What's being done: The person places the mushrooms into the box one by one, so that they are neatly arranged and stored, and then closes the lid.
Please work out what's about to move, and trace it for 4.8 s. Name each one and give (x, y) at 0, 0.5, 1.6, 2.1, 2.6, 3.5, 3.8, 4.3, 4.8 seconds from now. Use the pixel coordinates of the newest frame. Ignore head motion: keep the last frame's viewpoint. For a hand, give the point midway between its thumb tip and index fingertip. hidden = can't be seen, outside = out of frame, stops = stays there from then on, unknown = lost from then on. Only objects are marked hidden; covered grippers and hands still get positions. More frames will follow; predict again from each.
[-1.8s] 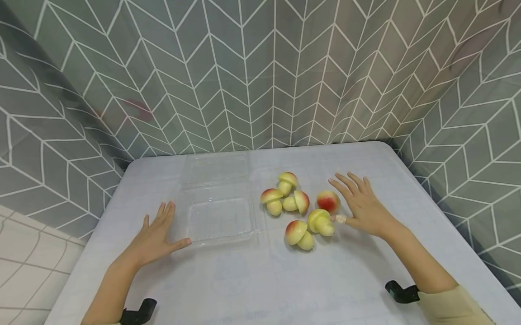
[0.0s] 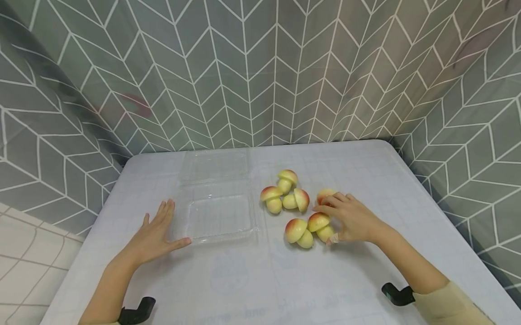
yellow toy mushroom with red-tipped cap: (322, 227) (322, 230) (308, 193) (281, 185) (253, 181) (204, 192) (194, 194) (191, 200) (193, 206)
right hand: (319, 229) (319, 235) (307, 197) (278, 190) (248, 186) (200, 196) (189, 199) (186, 204) (190, 208)

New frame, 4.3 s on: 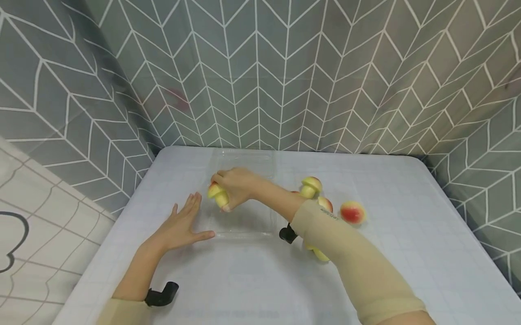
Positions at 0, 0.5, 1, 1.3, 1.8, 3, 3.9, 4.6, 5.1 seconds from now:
yellow toy mushroom with red-tipped cap: (319, 254) (319, 254) (319, 254) (319, 254) (319, 254) (319, 254) (319, 254) (319, 254) (323, 243)
right hand: (215, 198) (216, 203) (219, 201) (229, 199) (247, 200) (297, 209) (321, 222) (319, 244) (318, 250)

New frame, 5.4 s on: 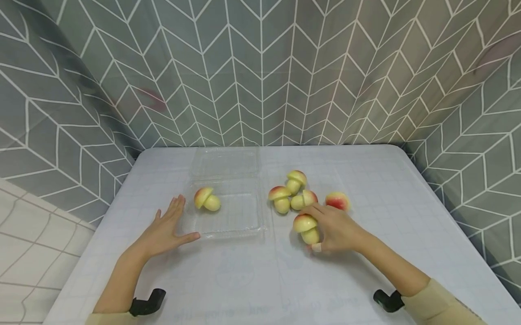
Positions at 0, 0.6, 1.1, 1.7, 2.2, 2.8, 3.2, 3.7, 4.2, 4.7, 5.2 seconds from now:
yellow toy mushroom with red-tipped cap: (308, 228) (305, 192) (296, 185) (293, 180) (288, 177) (267, 173) (254, 173) (239, 178) (225, 183) (209, 195) (205, 214)
right hand: (304, 234) (302, 196) (292, 188) (289, 184) (284, 180) (262, 176) (249, 176) (234, 181) (219, 188) (204, 199) (200, 217)

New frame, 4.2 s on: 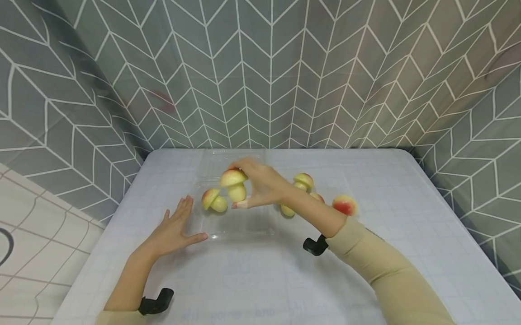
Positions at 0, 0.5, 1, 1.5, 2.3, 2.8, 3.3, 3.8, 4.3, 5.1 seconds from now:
yellow toy mushroom with red-tipped cap: (234, 185) (218, 197) (213, 215) (213, 223) stops
right hand: (228, 189) (213, 201) (209, 218) (208, 225) (215, 219) (228, 214) (250, 205) (273, 194) (292, 192) (312, 193)

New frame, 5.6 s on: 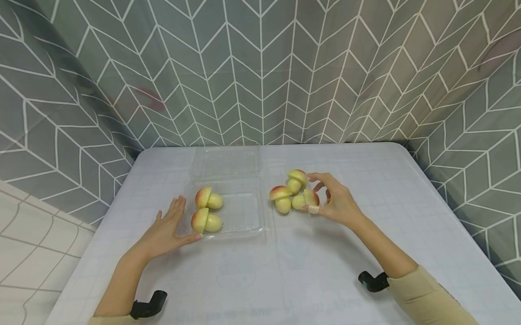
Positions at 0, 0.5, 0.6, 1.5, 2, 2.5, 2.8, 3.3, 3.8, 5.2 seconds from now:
yellow toy mushroom with red-tipped cap: (306, 200) (306, 200) (306, 200) (310, 206) (310, 205) (308, 195) (304, 187) (289, 181) (267, 183) (232, 189)
right hand: (306, 194) (303, 195) (304, 195) (302, 209) (305, 208) (304, 197) (300, 188) (284, 183) (261, 185) (227, 192)

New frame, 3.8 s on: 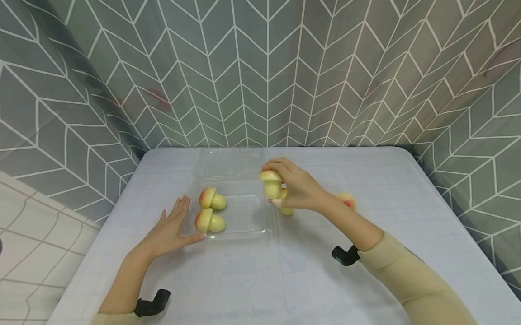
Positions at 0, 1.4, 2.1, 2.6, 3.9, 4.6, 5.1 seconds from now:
yellow toy mushroom with red-tipped cap: (272, 184) (237, 190) (236, 197) stops
right hand: (266, 186) (232, 193) (231, 195) (228, 200) (256, 191) (277, 189) (283, 188)

